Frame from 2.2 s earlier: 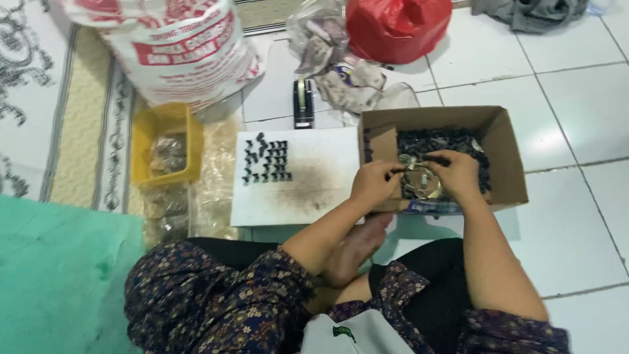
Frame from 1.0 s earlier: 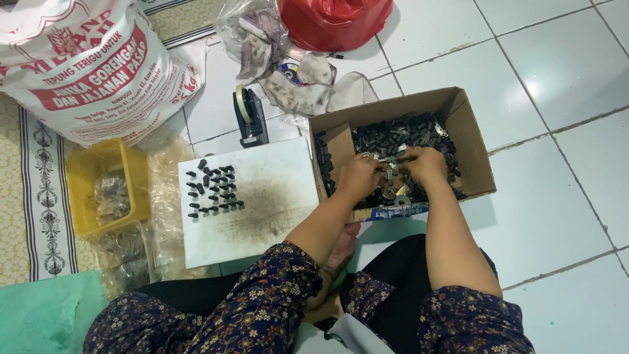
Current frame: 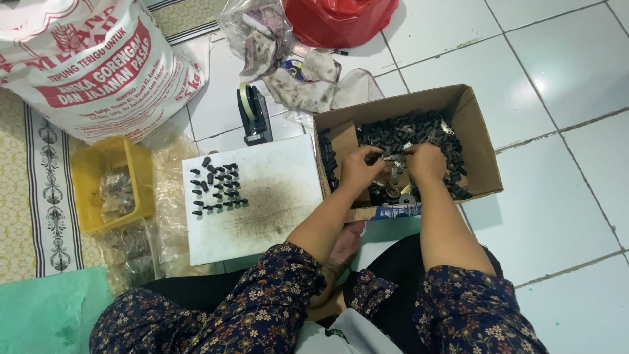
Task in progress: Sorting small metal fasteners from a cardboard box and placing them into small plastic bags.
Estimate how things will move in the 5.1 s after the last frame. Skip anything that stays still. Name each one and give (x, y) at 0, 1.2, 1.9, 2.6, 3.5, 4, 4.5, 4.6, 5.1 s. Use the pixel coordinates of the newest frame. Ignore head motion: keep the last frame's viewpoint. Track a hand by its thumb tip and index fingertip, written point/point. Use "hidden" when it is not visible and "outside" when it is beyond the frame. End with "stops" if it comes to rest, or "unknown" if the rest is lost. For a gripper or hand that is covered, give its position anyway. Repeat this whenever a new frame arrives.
small black fastener: (378, 156) (357, 166) (313, 217) (317, 221) (321, 222) (321, 222) (287, 225) (275, 230) (247, 199)
left hand: (381, 158)/(380, 151) (356, 171)/(352, 157) (313, 230)/(295, 212) (313, 232)/(299, 215) (313, 235)/(302, 215) (313, 236)/(301, 216) (279, 242)/(266, 226) (264, 248)/(255, 232) (250, 241)/(247, 224)
right hand: (410, 157)/(407, 153) (385, 156)/(392, 149) (312, 223)/(312, 214) (316, 232)/(316, 223) (321, 230)/(323, 219) (321, 228)/(321, 220) (284, 244)/(285, 226) (274, 242)/(276, 228) (242, 207)/(241, 198)

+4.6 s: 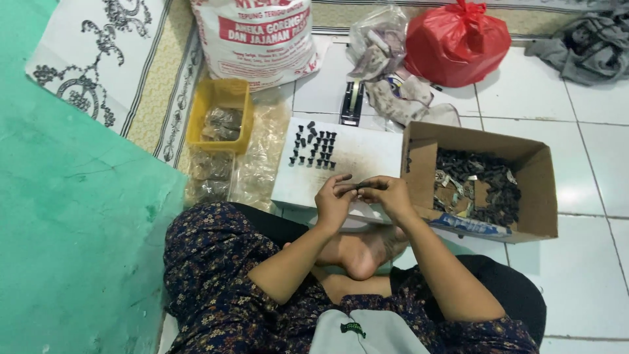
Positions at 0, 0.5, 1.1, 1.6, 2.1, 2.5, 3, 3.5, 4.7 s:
small black fastener: (358, 186) (339, 156) (334, 152) stops
small black fastener: hidden hidden hidden hidden hidden hidden (463, 156) (458, 152) (371, 181)
left hand: (353, 191)/(349, 177) (340, 184)/(339, 171) (344, 182)/(340, 169) (366, 183)/(369, 173) (451, 177)/(458, 171) (449, 172)/(456, 168) (465, 154)/(463, 151) (458, 151)/(455, 148) (373, 188)/(371, 179)
right hand: (359, 192)/(362, 183) (338, 158)/(340, 151) (335, 156)/(335, 147) (393, 156)/(393, 146) (486, 181)/(489, 175) (467, 174)/(468, 168) (467, 158)/(467, 157) (463, 175)/(461, 172) (383, 179)/(383, 174)

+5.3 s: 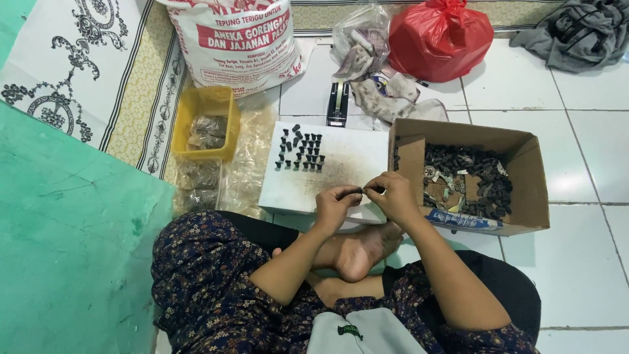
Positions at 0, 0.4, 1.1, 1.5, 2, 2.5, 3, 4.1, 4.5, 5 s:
small black fastener: (362, 191) (364, 196) (369, 201) (369, 201) (359, 187) (339, 159) (324, 148) stops
left hand: (360, 195)/(360, 188) (361, 199)/(362, 192) (366, 205)/(367, 197) (366, 205)/(366, 197) (356, 190)/(356, 182) (334, 190)/(335, 183) (331, 187)/(333, 181) (346, 193)/(345, 185) (423, 173)/(426, 168) (441, 163)/(446, 160)
right hand: (368, 190)/(368, 186) (369, 196)/(368, 192) (370, 205)/(372, 199) (370, 206)/(372, 199) (359, 194)/(362, 183) (337, 162)/(339, 155) (324, 147)/(325, 140) (357, 151)/(356, 142) (473, 151)/(477, 144) (471, 171)/(469, 165)

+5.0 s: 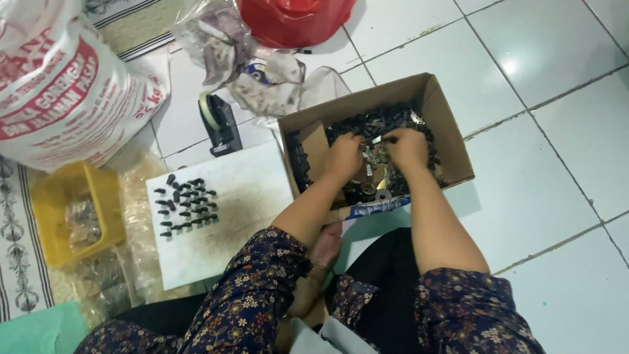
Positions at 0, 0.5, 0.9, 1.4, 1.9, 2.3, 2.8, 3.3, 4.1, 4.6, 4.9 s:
small black fastener: hidden hidden (353, 144) (339, 162) (298, 202) (287, 229) (269, 258) (273, 261) (283, 262) (285, 261) (273, 258)
left hand: (356, 151)/(361, 143) (357, 144)/(371, 133) (350, 143)/(351, 136) (341, 166)/(336, 158) (300, 205)/(296, 197) (283, 232)/(285, 224) (267, 259)/(271, 249) (272, 256)/(275, 249) (279, 261)/(281, 254) (282, 263)/(283, 256) (270, 258)/(274, 249)
right hand: (390, 147)/(386, 140) (368, 146)/(372, 145) (374, 149)/(372, 144) (370, 151)/(370, 148) (372, 154)/(374, 150) (336, 185)/(341, 174) (270, 257)/(270, 249) (274, 264)/(273, 259) (281, 265)/(285, 259) (285, 263)/(287, 257) (271, 273)/(274, 258)

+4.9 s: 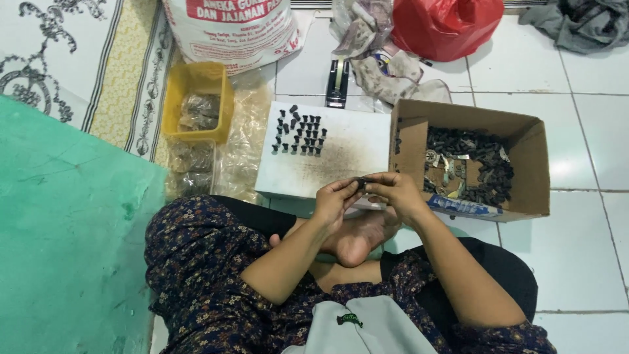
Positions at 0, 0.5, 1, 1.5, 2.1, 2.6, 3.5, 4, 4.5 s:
small black fastener: (361, 183) (341, 138) (326, 123) stops
small black fastener: hidden hidden hidden hidden hidden hidden (458, 148) (450, 157) (389, 154)
left hand: (357, 182)/(357, 180) (339, 171)/(337, 166) (336, 168)/(336, 163) (339, 169)/(339, 165) (414, 145)/(414, 137) (446, 150)/(450, 147) (454, 150)/(455, 147) (452, 157)/(447, 151) (394, 158)/(383, 151)
right hand: (361, 188)/(364, 182) (339, 139)/(343, 133) (328, 123)/(326, 117) (332, 122)/(329, 117) (448, 131)/(447, 124) (483, 156)/(487, 150) (469, 146)/(469, 144) (480, 143)/(481, 145) (435, 139)/(442, 136)

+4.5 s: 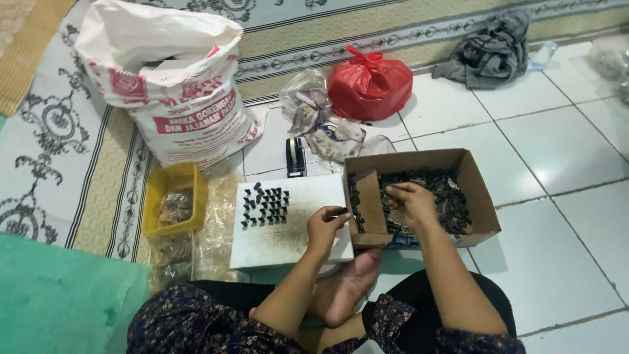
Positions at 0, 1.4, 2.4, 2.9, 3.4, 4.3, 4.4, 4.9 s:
small black fastener: (347, 212) (339, 223) (340, 225) (338, 225) (313, 223) (283, 184) stops
left hand: (351, 215)/(342, 210) (338, 229)/(334, 222) (337, 231)/(333, 223) (336, 231)/(332, 223) (313, 231)/(310, 220) (289, 217)/(284, 205) stops
right hand: (385, 190)/(391, 186) (339, 230)/(338, 220) (338, 228)/(342, 224) (337, 228)/(340, 222) (316, 224)/(318, 218) (284, 185)/(284, 180) (285, 184)/(285, 180) (289, 182)/(287, 178)

